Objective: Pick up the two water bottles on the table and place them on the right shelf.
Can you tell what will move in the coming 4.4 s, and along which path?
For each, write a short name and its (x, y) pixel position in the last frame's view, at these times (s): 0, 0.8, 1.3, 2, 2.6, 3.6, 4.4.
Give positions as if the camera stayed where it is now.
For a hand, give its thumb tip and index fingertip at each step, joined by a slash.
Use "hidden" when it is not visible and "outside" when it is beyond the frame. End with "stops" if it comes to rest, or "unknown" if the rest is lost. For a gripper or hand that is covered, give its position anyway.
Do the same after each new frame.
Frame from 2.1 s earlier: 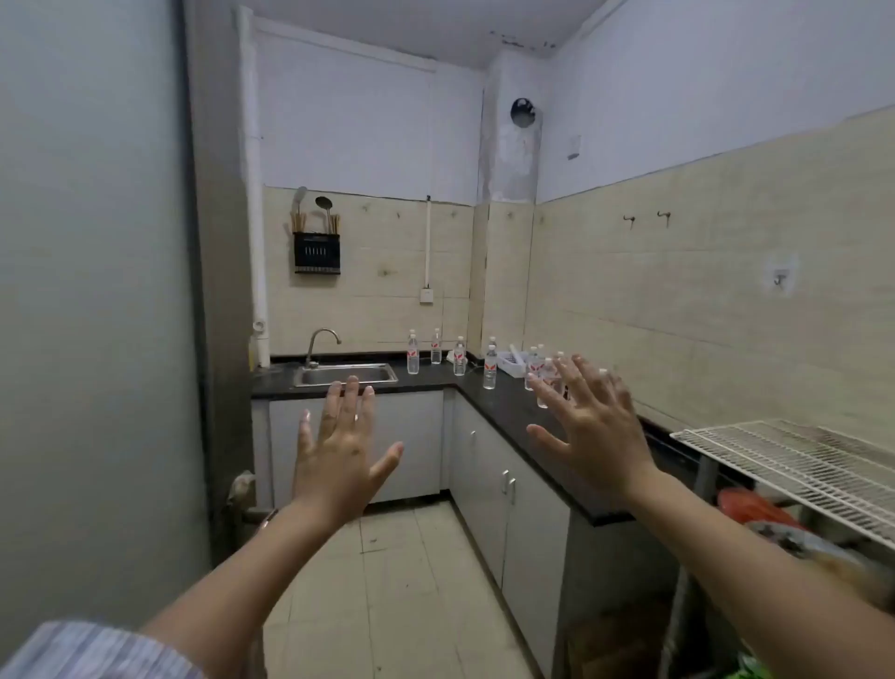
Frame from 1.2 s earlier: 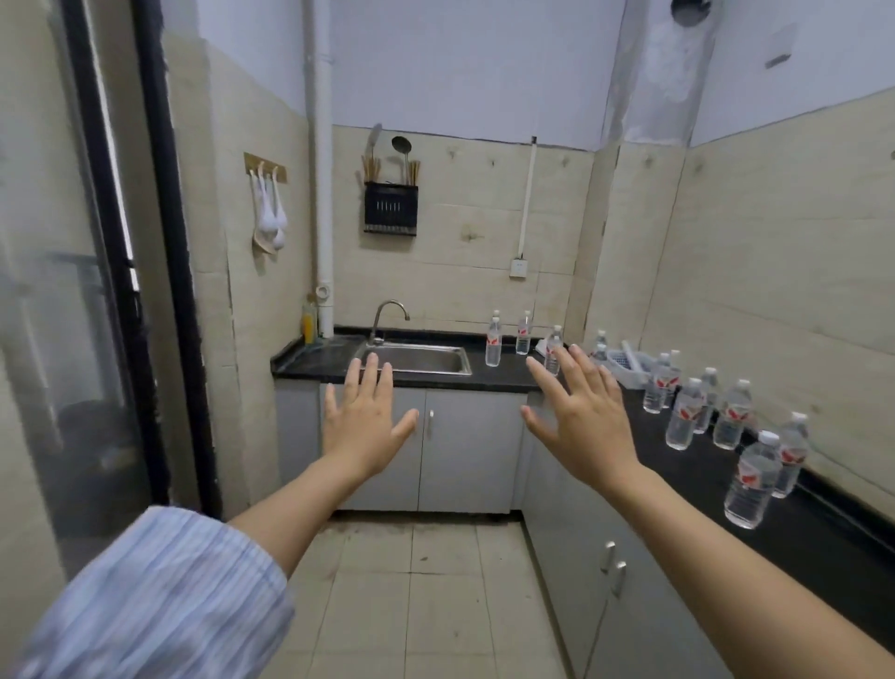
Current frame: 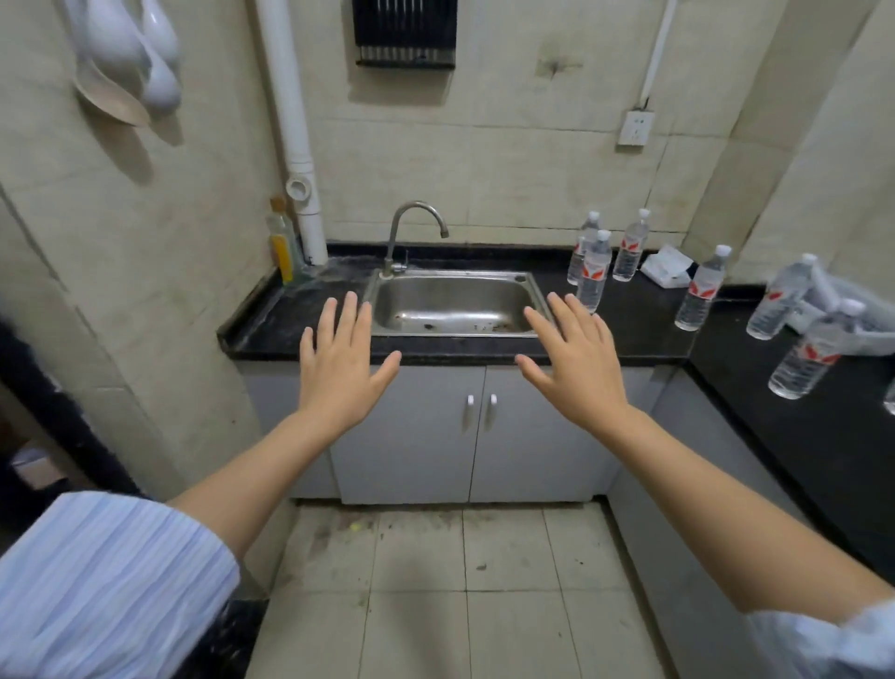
clear water bottle with red label: (593, 273) (593, 273) (593, 273) (594, 271) (582, 276) (572, 277) (726, 326)
clear water bottle with red label: (582, 248) (582, 248) (582, 248) (582, 248) (588, 244) (625, 267) (809, 353)
left hand: (395, 346)/(362, 295) (566, 239)/(554, 212) (577, 252)/(560, 240) (618, 264)/(582, 247) (595, 270)/(582, 253) (583, 266)/(568, 256) (734, 323)/(741, 297)
right hand: (521, 348)/(529, 297) (636, 276)/(653, 257) (634, 271)/(646, 260) (625, 262)/(631, 259) (587, 243)/(600, 229) (615, 264)/(633, 249) (786, 345)/(846, 334)

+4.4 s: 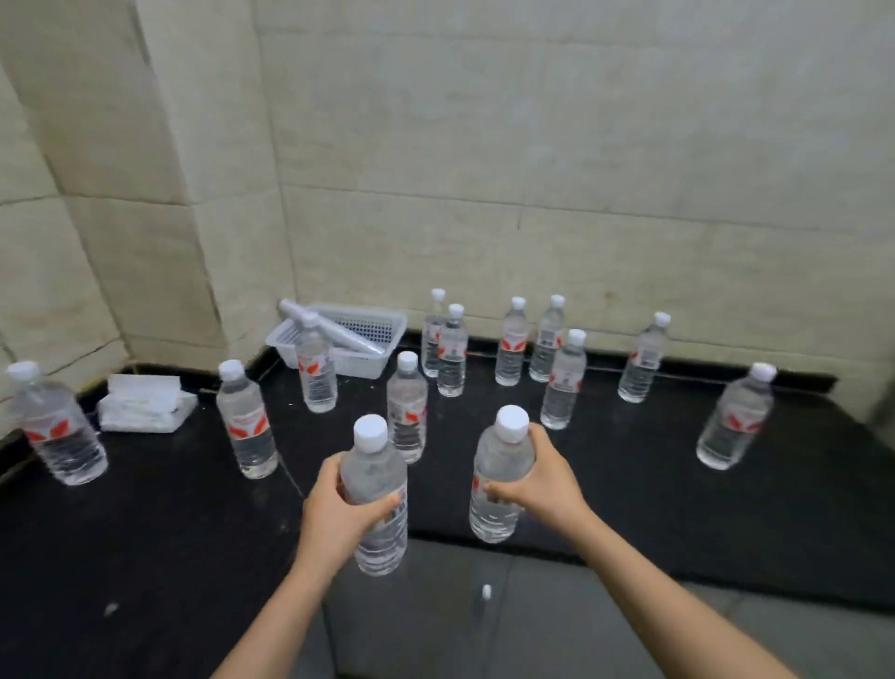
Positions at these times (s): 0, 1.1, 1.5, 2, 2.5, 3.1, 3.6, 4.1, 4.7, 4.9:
clear water bottle with red label: (375, 494) outside outside outside outside outside outside outside stops
clear water bottle with red label: (499, 476) outside outside outside outside outside outside outside stops
left hand: (401, 500)/(367, 456) outside outside outside outside outside outside outside outside outside
right hand: (482, 489)/(505, 432) outside outside outside outside outside outside outside outside outside

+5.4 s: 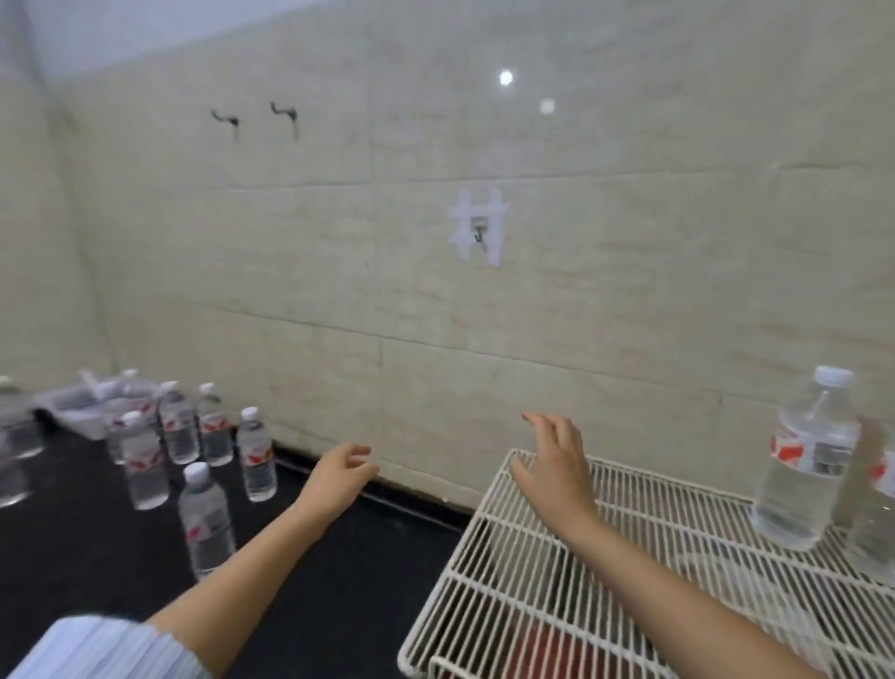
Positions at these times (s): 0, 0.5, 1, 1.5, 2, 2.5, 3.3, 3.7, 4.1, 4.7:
left hand: (376, 467)/(372, 455) outside unknown
right hand: (519, 457)/(524, 411) (61, 608)/(96, 530) outside outside outside outside outside outside outside outside

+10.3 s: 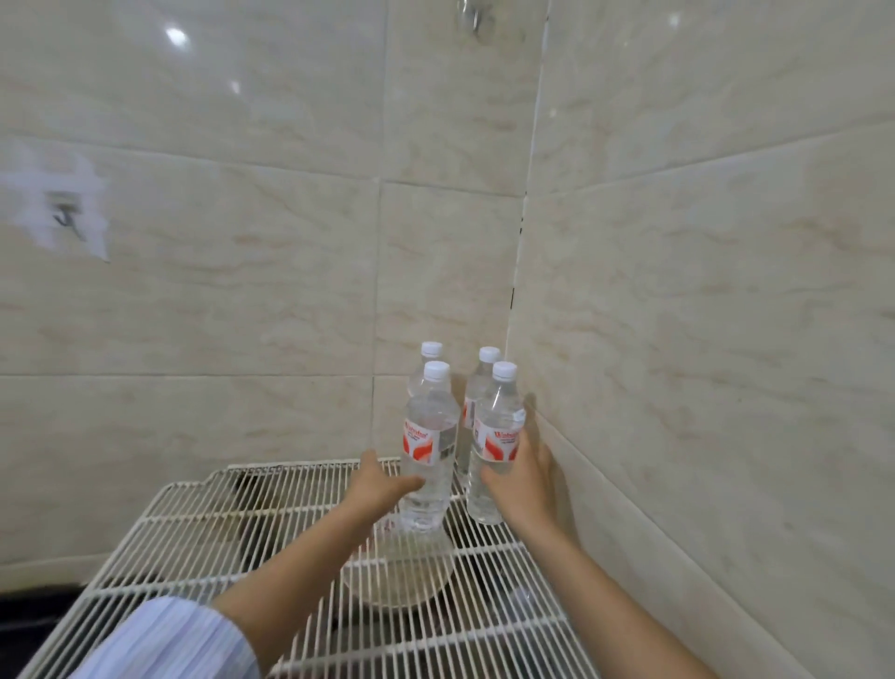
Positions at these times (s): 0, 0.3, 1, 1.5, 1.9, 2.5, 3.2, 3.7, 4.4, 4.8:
left hand: (423, 480)/(373, 451) (306, 519)/(281, 504) unknown
right hand: (474, 461)/(522, 409) (390, 516)/(410, 468) unknown

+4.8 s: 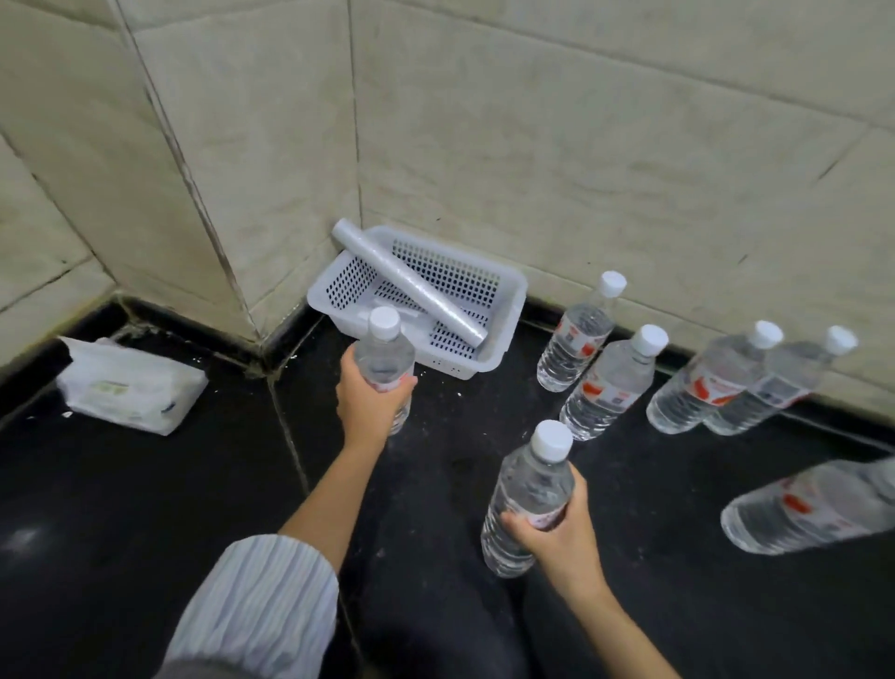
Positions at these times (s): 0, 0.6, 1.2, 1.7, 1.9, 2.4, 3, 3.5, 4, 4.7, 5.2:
clear water bottle with red label: (383, 368) (463, 429) (755, 624) outside outside hidden hidden hidden hidden hidden outside
clear water bottle with red label: (527, 500) (577, 508) outside hidden hidden hidden hidden hidden hidden hidden outside
left hand: (419, 379)/(362, 341) (490, 449)/(461, 399) (783, 678)/(766, 573) outside unknown
right hand: (500, 520)/(540, 465) (556, 517)/(601, 477) outside unknown

